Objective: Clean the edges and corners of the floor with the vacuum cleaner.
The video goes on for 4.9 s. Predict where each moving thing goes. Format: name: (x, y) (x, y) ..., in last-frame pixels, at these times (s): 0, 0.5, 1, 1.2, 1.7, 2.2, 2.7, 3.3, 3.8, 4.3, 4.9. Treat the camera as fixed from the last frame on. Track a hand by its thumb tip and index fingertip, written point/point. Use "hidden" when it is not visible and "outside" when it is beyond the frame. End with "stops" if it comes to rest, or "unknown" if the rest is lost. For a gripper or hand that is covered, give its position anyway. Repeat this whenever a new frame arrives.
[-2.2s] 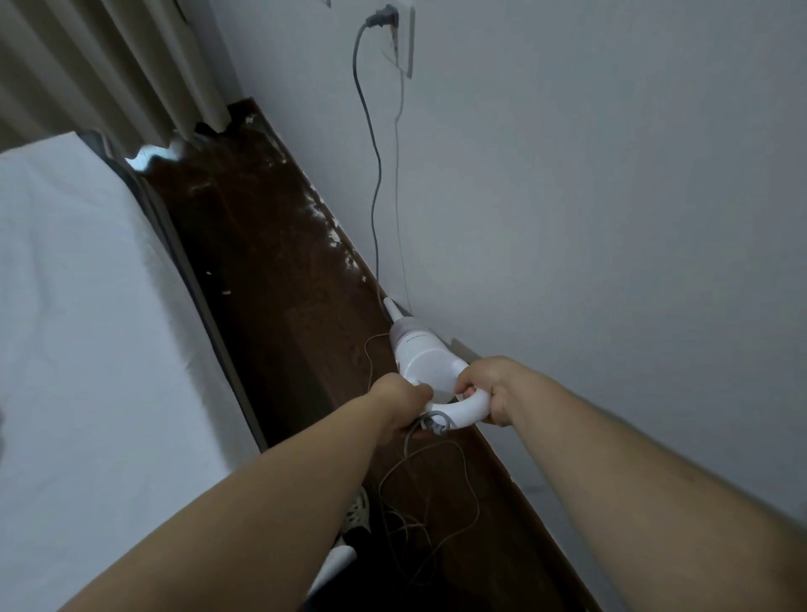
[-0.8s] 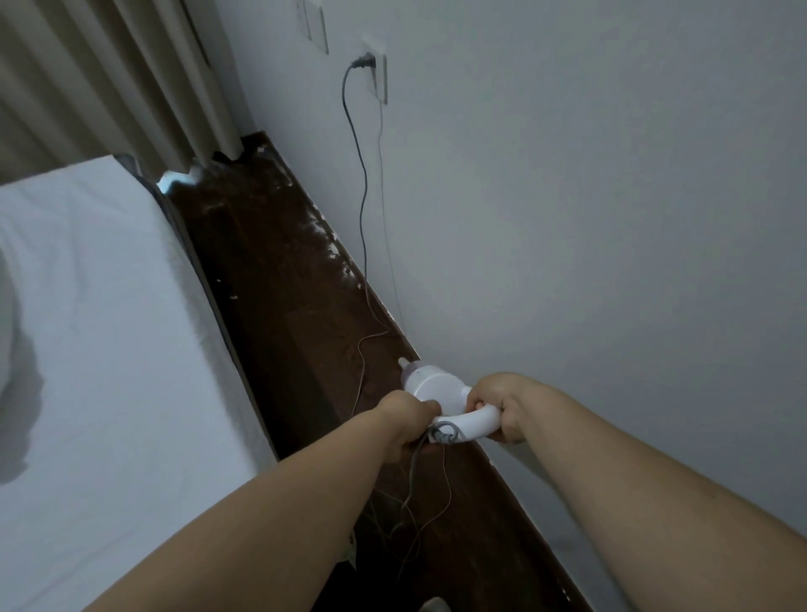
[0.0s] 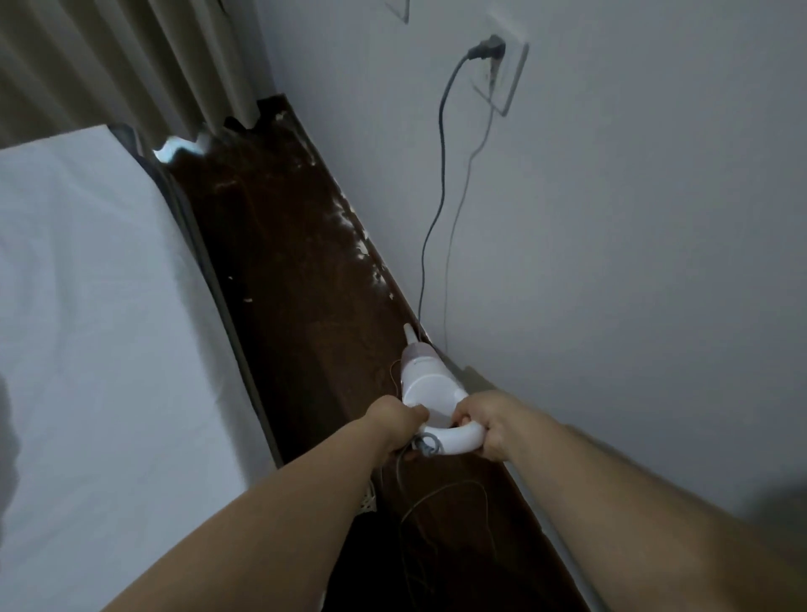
white corded vacuum cleaner: (430, 386) (376, 288) (371, 252) (363, 239) (348, 207) (359, 231) (355, 253) (328, 196) (325, 186) (328, 179) (332, 182)
left hand: (423, 410)/(413, 420) (367, 305)/(363, 317) (363, 264)/(357, 279) (356, 257)/(352, 272) (345, 224)/(346, 238) (354, 241)/(359, 256) (352, 270)/(354, 282) (324, 214)/(327, 227) (323, 203)/(330, 216) (322, 194)/(327, 208) (323, 187)/(325, 202)
right hand: (455, 428)/(455, 416) (394, 321)/(399, 319) (388, 281)/(393, 281) (384, 269)/(387, 271) (373, 234)/(370, 234) (390, 263)/(387, 258) (383, 279)/(386, 280) (350, 218)/(348, 217) (354, 206)/(351, 203) (354, 204)/(349, 193) (356, 205)/(355, 205)

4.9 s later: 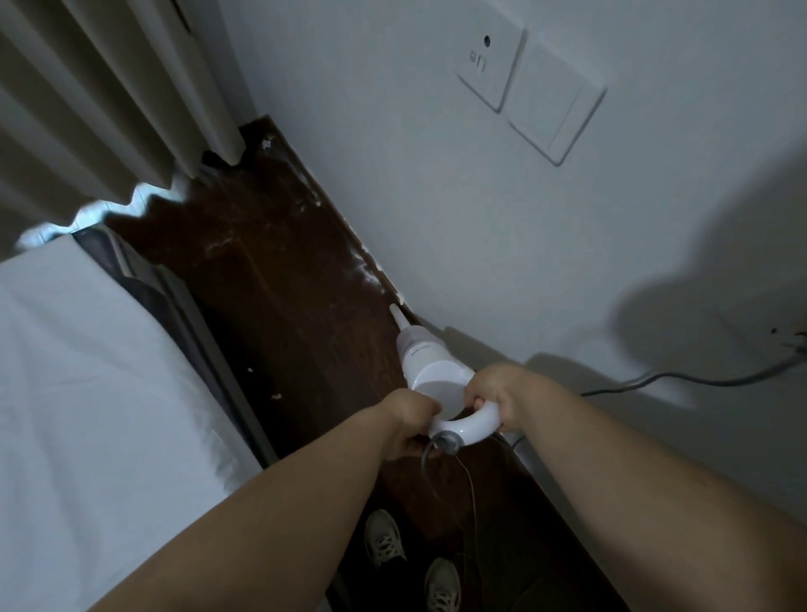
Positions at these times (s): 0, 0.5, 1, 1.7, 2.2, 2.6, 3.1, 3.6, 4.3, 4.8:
white corded vacuum cleaner: (432, 371) (473, 433) (565, 548) (547, 512) (507, 440) (488, 410) (448, 374) (413, 342) (425, 347) (396, 301)
left hand: (436, 405)/(431, 408) (483, 483)/(476, 476) outside/(570, 598) (564, 572)/(543, 563) (520, 490)/(508, 488) (500, 459)/(488, 459) (457, 415)/(447, 418) (419, 386)/(414, 389) (433, 387)/(426, 392) (404, 337)/(397, 345)
right hand: (473, 406)/(466, 395) (511, 470)/(502, 449) (627, 604)/(612, 582) (601, 573)/(581, 542) (552, 490)/(543, 474) (533, 457)/(529, 448) (488, 417)/(480, 405) (453, 386)/(449, 379) (468, 390)/(462, 380) (433, 341)/(429, 333)

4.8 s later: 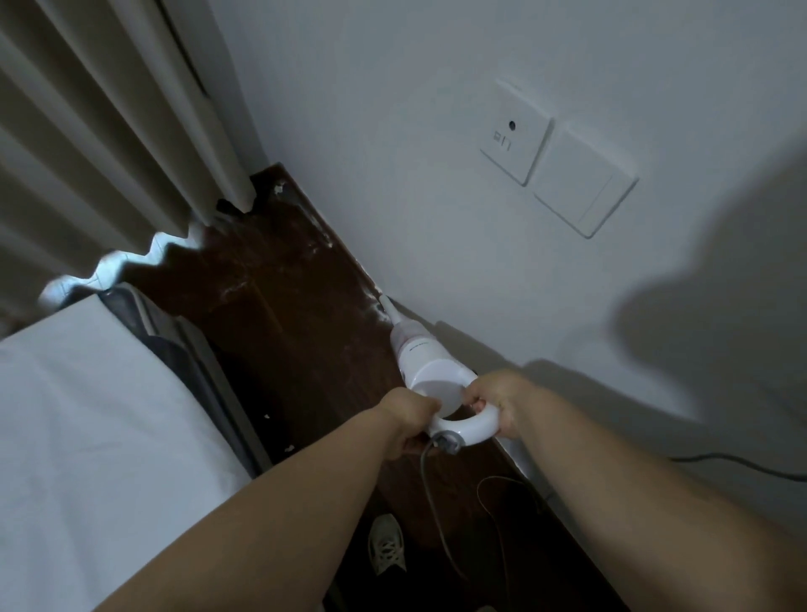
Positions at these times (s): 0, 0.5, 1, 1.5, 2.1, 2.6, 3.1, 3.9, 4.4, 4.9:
white corded vacuum cleaner: (427, 366) (414, 338) (418, 340) (419, 349) (377, 295) (402, 325) (496, 452) outside outside (555, 566)
left hand: (439, 406)/(430, 410) (423, 374)/(416, 381) (428, 376)/(423, 383) (429, 385)/(423, 390) (381, 324)/(377, 333) (407, 357)/(401, 363) (508, 499)/(496, 496) outside outside outside
right hand: (466, 406)/(463, 399) (451, 376)/(447, 367) (454, 371)/(455, 364) (453, 377)/(455, 371) (400, 315)/(401, 313) (429, 347)/(427, 346) (531, 483)/(539, 486) outside outside (594, 603)/(594, 593)

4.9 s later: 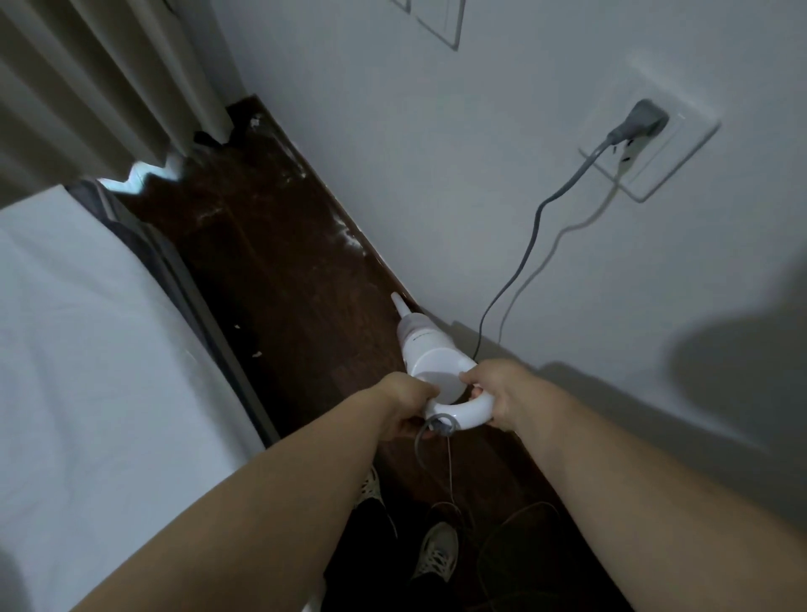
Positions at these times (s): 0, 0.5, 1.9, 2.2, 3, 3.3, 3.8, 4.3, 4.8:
white corded vacuum cleaner: (430, 356) (457, 370) (398, 388) (393, 372) (351, 287) (337, 278) (344, 266) (317, 222) (327, 226)
left hand: (436, 390)/(430, 396) (468, 408)/(464, 414) (392, 435)/(393, 439) (386, 413)/(387, 421) (338, 320)/(337, 326) (330, 311)/(330, 317) (340, 291)/(339, 300) (314, 241)/(316, 253) (323, 246)/(326, 260)
right hand: (459, 383)/(462, 379) (486, 395)/(490, 388) (418, 410)/(432, 401) (410, 395)/(427, 388) (363, 317)/(379, 319) (349, 302)/(364, 304) (361, 285)/(370, 289) (336, 238)/(343, 242) (345, 245)/(353, 249)

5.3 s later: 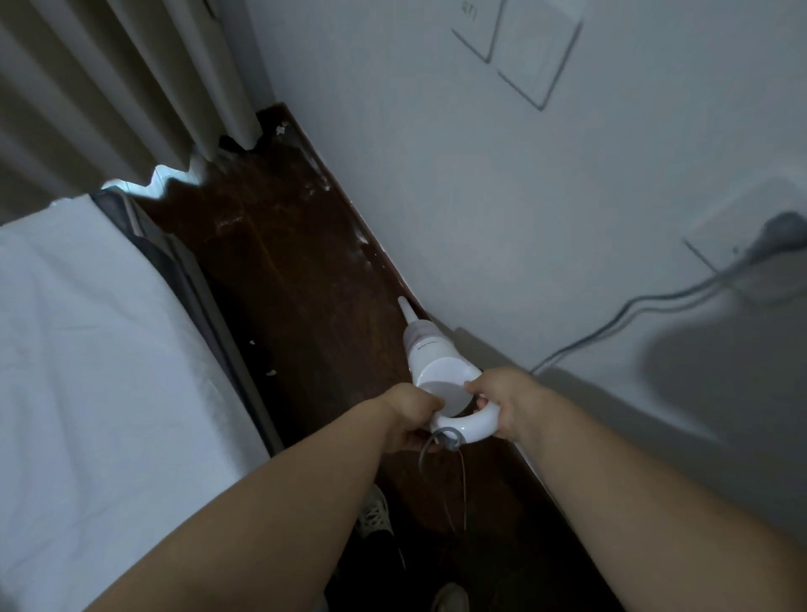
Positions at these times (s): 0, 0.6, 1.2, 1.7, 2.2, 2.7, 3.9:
white corded vacuum cleaner: (436, 363) (537, 507) (458, 427) (384, 292) (357, 229) (338, 188) (352, 214)
left hand: (440, 400)/(436, 405) (556, 561)/(546, 553) (466, 472)/(459, 473) (385, 319)/(386, 329) (357, 250)/(356, 262) (335, 210)/(337, 223) (356, 231)/(362, 242)
right hand: (463, 390)/(464, 386) (577, 538)/(578, 527) (484, 456)/(488, 447) (409, 316)/(413, 314) (376, 247)/(385, 252) (354, 202)/(363, 211) (383, 234)/(386, 233)

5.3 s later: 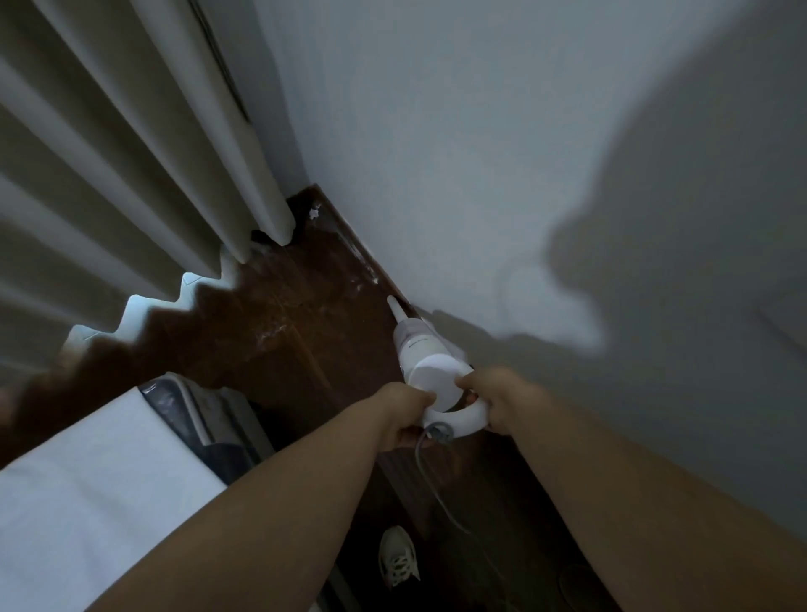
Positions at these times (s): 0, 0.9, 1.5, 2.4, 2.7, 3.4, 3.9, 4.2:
white corded vacuum cleaner: (429, 361) (395, 280) (388, 266) (414, 279) (398, 257) (348, 208) (338, 200) (321, 178)
left hand: (434, 395)/(427, 402) (410, 303)/(405, 312) (395, 283)/(390, 293) (424, 303)/(421, 313) (404, 279)/(402, 291) (348, 223)/(351, 236) (342, 218)/(343, 233) (327, 201)/(327, 217)
right hand: (457, 383)/(459, 386) (425, 290)/(430, 295) (417, 270)/(424, 275) (441, 292)/(447, 301) (426, 267)/(428, 276) (378, 218)/(381, 221) (367, 215)/(370, 218) (349, 194)/(346, 189)

